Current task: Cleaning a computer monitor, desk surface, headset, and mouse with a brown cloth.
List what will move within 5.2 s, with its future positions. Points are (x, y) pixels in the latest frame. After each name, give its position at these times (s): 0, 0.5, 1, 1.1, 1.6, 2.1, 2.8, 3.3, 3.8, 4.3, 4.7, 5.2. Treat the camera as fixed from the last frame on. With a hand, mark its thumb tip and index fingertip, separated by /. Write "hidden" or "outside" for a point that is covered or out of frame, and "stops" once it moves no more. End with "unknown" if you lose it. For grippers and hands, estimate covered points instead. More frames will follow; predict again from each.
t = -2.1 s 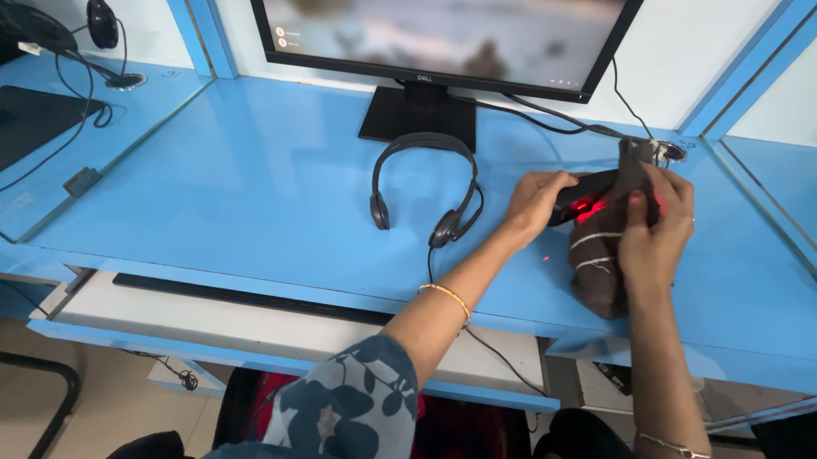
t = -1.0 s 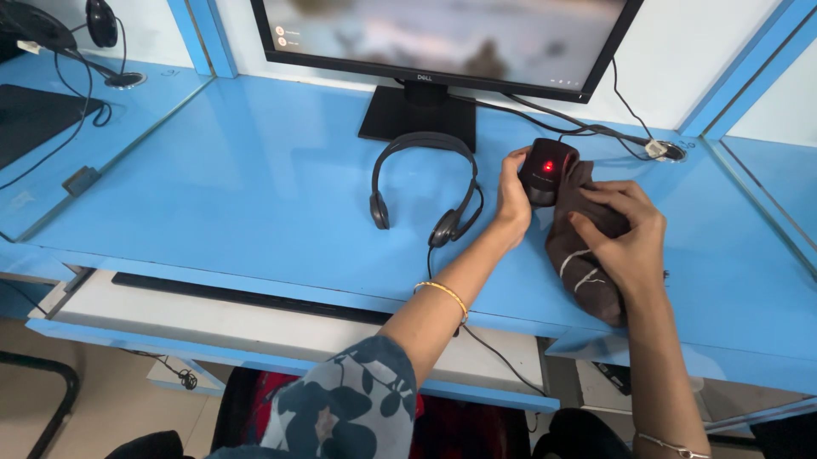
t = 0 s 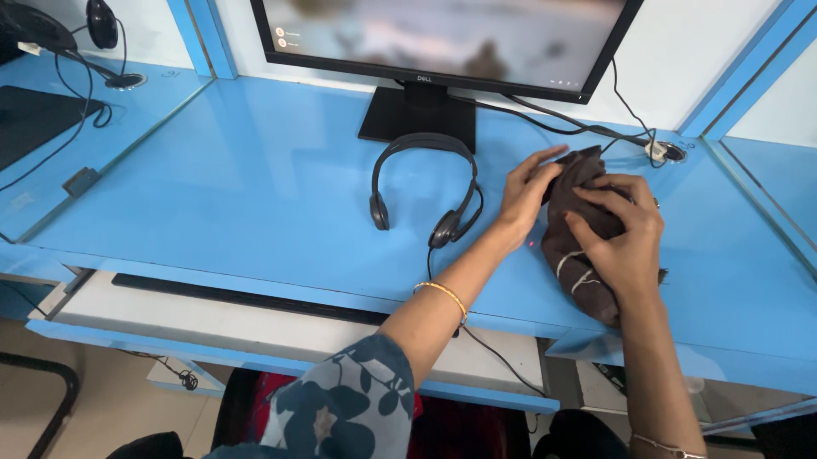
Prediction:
black wired mouse: (562, 168) (587, 185) (601, 194) (602, 193) (577, 179) (556, 180) (554, 196) (555, 218) (526, 212) (556, 204) stops
brown cloth with white stripes: (583, 237) (603, 238) (605, 246) (607, 249) (596, 254) (587, 255) (594, 244) (587, 248) (568, 243) (586, 243) (561, 242) (585, 246)
left hand: (556, 167)/(558, 143) (582, 187)/(588, 166) (603, 224)/(619, 175) (608, 224)/(625, 175) (589, 188)/(566, 122) (494, 149)/(562, 147) (497, 151)/(561, 156) (553, 188)/(576, 194) (513, 169)/(551, 173) (533, 172)/(560, 181) (492, 156)/(546, 165) (524, 152)/(581, 179)
right hand: (571, 218)/(580, 188) (636, 191)/(656, 172) (621, 185)/(674, 177) (627, 185)/(669, 178) (603, 193)/(609, 176) (579, 197)/(602, 176) (607, 197)/(637, 169) (596, 205)/(627, 178) (555, 228)/(557, 194) (602, 191)/(610, 170) (535, 241)/(534, 200) (597, 195)/(609, 167)

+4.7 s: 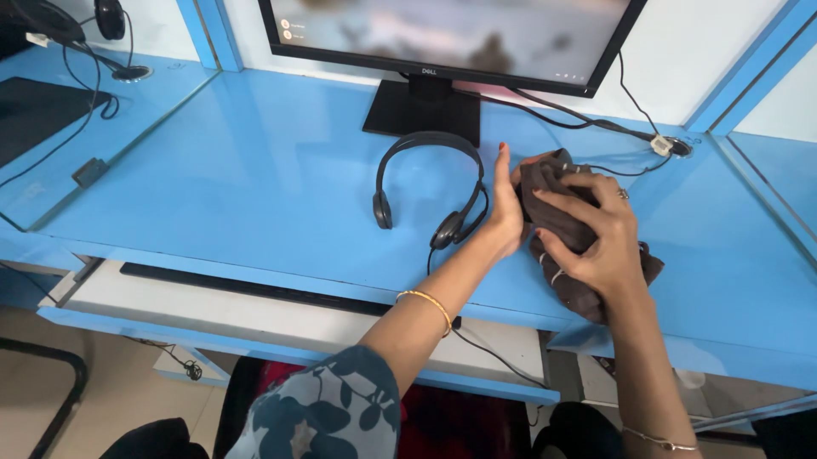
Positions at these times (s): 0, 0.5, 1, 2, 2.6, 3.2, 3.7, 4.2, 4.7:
black wired mouse: (566, 197) (568, 198) (560, 188) (567, 206) (574, 218) (587, 221) (589, 215) (561, 192) (566, 186)
brown cloth with white stripes: (571, 236) (595, 240) (594, 240) (668, 257) (654, 271) (704, 215) (714, 203) (703, 283) (711, 290)
left hand: (500, 146)/(556, 155) (534, 143)/(592, 170) (519, 145)/(572, 161) (566, 186)/(588, 170) (574, 189)/(602, 193) (581, 190)/(621, 200) (581, 186)/(622, 196) (548, 171)/(574, 166) (544, 166)/(556, 148)
right hand: (544, 234)/(544, 192) (609, 187)/(623, 158) (602, 191)/(617, 165) (664, 221)/(660, 189) (618, 224)/(618, 202) (672, 182)/(672, 160) (679, 173)/(681, 153) (658, 253)/(658, 222) (676, 267)/(680, 234)

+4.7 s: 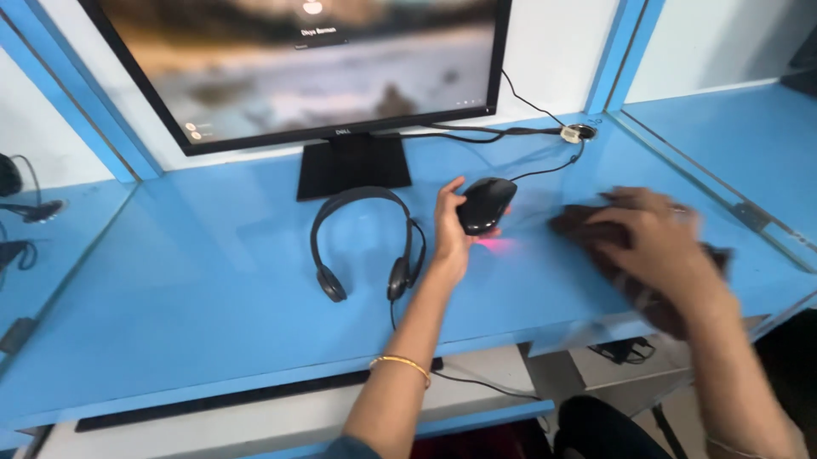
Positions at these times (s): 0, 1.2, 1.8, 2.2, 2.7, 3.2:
black wired mouse: (486, 205) (466, 194) (476, 191) (481, 196) (524, 220) (533, 229)
brown cloth with white stripes: (636, 261) (583, 333) (634, 257) (598, 256) outside (693, 230)
left hand: (461, 195)/(468, 174) (487, 197)/(450, 173) (493, 200)/(457, 173) (496, 201)/(460, 178) (535, 223)/(506, 193) (546, 236)/(522, 205)
right hand: (602, 249)/(595, 219) (566, 325)/(530, 314) (589, 252)/(585, 221) (566, 252)/(562, 219) outside (722, 176)/(751, 153)

